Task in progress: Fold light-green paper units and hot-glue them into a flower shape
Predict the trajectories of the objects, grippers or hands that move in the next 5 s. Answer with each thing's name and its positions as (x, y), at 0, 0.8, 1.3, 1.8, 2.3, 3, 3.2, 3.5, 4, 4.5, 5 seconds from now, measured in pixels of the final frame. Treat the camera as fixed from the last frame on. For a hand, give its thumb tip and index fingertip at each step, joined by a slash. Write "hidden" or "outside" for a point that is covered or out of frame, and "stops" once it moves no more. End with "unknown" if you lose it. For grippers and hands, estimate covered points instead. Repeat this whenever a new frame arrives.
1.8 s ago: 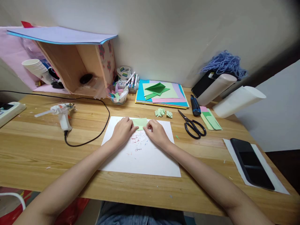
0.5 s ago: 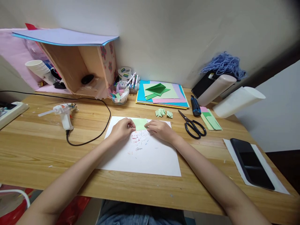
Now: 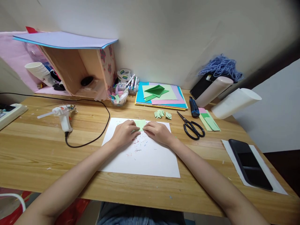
small light-green origami paper: (141, 125) (142, 134) stops
right hand: (146, 131)/(144, 131) (145, 127)/(145, 128) (146, 132)/(143, 133) (145, 133)/(144, 136) (145, 133)/(145, 136) (146, 134)/(144, 136) (145, 136)/(145, 137) (145, 137)/(148, 138) (147, 131)/(148, 133) (146, 133)/(143, 132) (146, 133)/(143, 133)

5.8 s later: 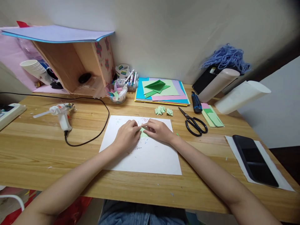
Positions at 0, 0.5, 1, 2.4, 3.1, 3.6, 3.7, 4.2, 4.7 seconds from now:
small light-green origami paper: (143, 133) (143, 132) (143, 132) (143, 133) (142, 134) (143, 132) (143, 131) (143, 127) (142, 126)
left hand: (140, 131)/(141, 131) (140, 132)/(141, 130) (135, 133)/(136, 134) (139, 134)/(136, 136) (140, 129)/(134, 135) (140, 131)/(137, 132) (139, 130)/(138, 130) (140, 132)/(139, 134) (141, 127)/(138, 130)

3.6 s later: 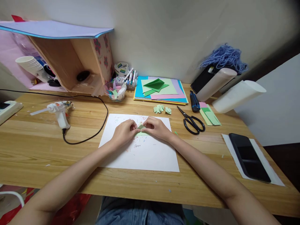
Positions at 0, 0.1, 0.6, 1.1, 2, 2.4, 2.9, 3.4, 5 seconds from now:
small light-green origami paper: (142, 130) (142, 129) (141, 125) (141, 124) (141, 124) (141, 125) (141, 124) stops
left hand: (139, 130)/(136, 130) (138, 128)/(137, 128) (138, 130)/(137, 132) (140, 126)/(137, 128) (140, 127)/(136, 128) (140, 130)/(138, 131) (139, 126)/(136, 128) (139, 126)/(135, 128) (141, 128)/(142, 128)

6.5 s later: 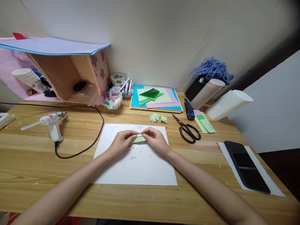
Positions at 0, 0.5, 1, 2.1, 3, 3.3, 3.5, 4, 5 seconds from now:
left hand: (137, 135)/(140, 135) (139, 138)/(140, 139) (140, 138)/(138, 142) (139, 136)/(138, 140) (139, 137)/(139, 138) (139, 136)/(139, 139) (140, 137)/(139, 140) stops
right hand: (143, 135)/(142, 134) (142, 137)/(142, 137) stops

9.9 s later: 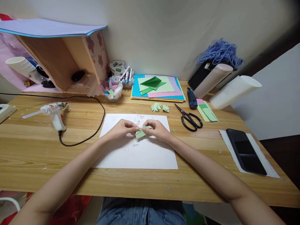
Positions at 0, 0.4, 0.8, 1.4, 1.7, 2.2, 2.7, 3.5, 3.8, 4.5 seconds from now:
right hand: (143, 129)/(143, 130) (143, 130)/(143, 131) (143, 132)/(143, 133) (143, 130)/(144, 130) (143, 129)/(144, 130) (143, 129)/(144, 130) (143, 132)/(143, 132) (144, 124)/(146, 125) (144, 127)/(143, 126) (147, 126)/(141, 124)

